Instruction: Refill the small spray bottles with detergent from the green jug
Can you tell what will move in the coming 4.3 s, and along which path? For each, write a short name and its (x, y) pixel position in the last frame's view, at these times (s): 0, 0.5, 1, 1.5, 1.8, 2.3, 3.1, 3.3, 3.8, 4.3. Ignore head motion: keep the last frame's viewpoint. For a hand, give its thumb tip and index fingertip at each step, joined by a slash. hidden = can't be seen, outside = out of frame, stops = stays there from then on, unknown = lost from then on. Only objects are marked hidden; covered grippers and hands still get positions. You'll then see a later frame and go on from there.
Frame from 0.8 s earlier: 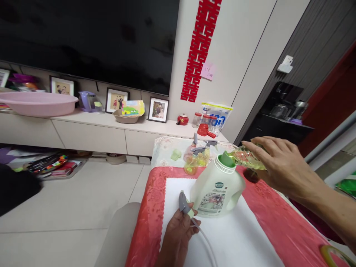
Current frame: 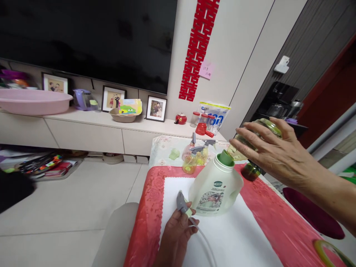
clear yellow-green spray bottle: (253, 139) (248, 152) (263, 246) (230, 252) (213, 242) (209, 243) (203, 255) (202, 254) (202, 246) (203, 241)
grey trigger spray head: (183, 204) (181, 203) (170, 201) (177, 202) (182, 206) (180, 206) (178, 206) (178, 204) (171, 202) (170, 201)
left hand: (187, 213)/(189, 204) (186, 212)/(188, 204) (177, 204)/(174, 198) (185, 211)/(183, 202) (191, 219)/(191, 208) (188, 216)/(189, 207) (185, 218)/(190, 214) (183, 215)/(187, 211) (177, 210)/(179, 206) (178, 207)/(178, 205)
right hand: (257, 147)/(234, 142) (259, 152)/(244, 139) (260, 256)/(255, 220) (228, 262)/(228, 225) (210, 252)/(214, 216) (207, 252)/(210, 222) (208, 241)/(206, 225) (221, 240)/(217, 229) (216, 244)/(219, 217) (221, 242)/(218, 227)

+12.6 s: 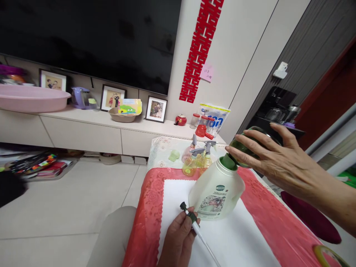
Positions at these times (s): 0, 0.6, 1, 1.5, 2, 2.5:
dark green round bottle: (251, 148) (251, 146) (247, 154) (267, 231) (237, 254) (223, 251)
black pump head with tube: (191, 215) (191, 215) (190, 215) (184, 211) (187, 212) (197, 221)
left hand: (190, 216)/(191, 210) (189, 215)/(191, 209) (188, 217)/(190, 209) (186, 210)/(183, 204) (192, 214)/(187, 205) (202, 227)/(198, 211)
right hand: (261, 152)/(229, 149) (260, 153)/(230, 148) (261, 156)/(236, 145) (265, 245)/(263, 200) outside/(235, 227) outside/(223, 225)

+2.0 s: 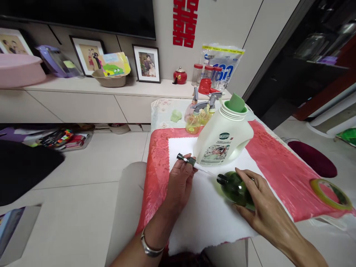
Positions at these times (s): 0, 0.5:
dark green round bottle: (236, 188) (223, 187)
black pump head with tube: (189, 161) (199, 167)
left hand: (193, 161)/(190, 156) (203, 171)/(200, 160)
right hand: (240, 198)/(238, 170) (220, 197)/(224, 169)

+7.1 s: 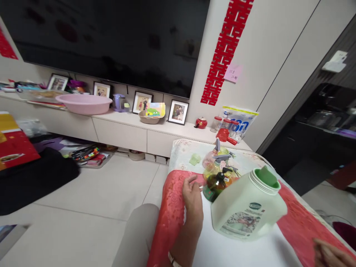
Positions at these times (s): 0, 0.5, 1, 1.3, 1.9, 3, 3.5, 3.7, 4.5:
clear yellow-green spray bottle: hidden (224, 152) (224, 152) (224, 152) hidden hidden (230, 166) (221, 164) (215, 157)
grey trigger spray head: hidden (231, 153) (231, 153) (231, 153) hidden hidden (232, 150) (223, 149) (208, 147)
left hand: (199, 182)/(197, 178) (199, 183)/(200, 179) (201, 184)/(202, 182) (201, 183)/(201, 181) (201, 181)/(200, 182) (202, 182)/(201, 181) (201, 183)/(200, 182) (200, 184)/(200, 182) (193, 169)/(187, 160)

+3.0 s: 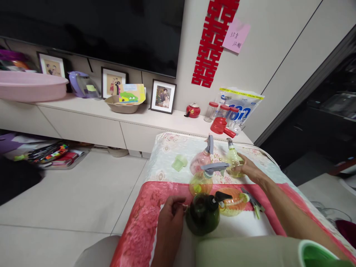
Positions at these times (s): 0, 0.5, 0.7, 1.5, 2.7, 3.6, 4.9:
clear yellow-green spray bottle: hidden (227, 174) (215, 170) (207, 161) (213, 162) (263, 181) (235, 176)
grey trigger spray head: hidden (231, 152) (218, 150) (197, 147) (208, 143) (288, 163) (243, 156)
pink spray bottle: (201, 162) (201, 162) (201, 162) (201, 162) (195, 146) (225, 169) (214, 170)
left hand: (184, 204)/(184, 200) (183, 205)/(184, 200) (183, 205)/(184, 200) (173, 183)/(165, 169) (188, 149)/(185, 145) (228, 155)/(232, 164) (234, 165)/(234, 160)

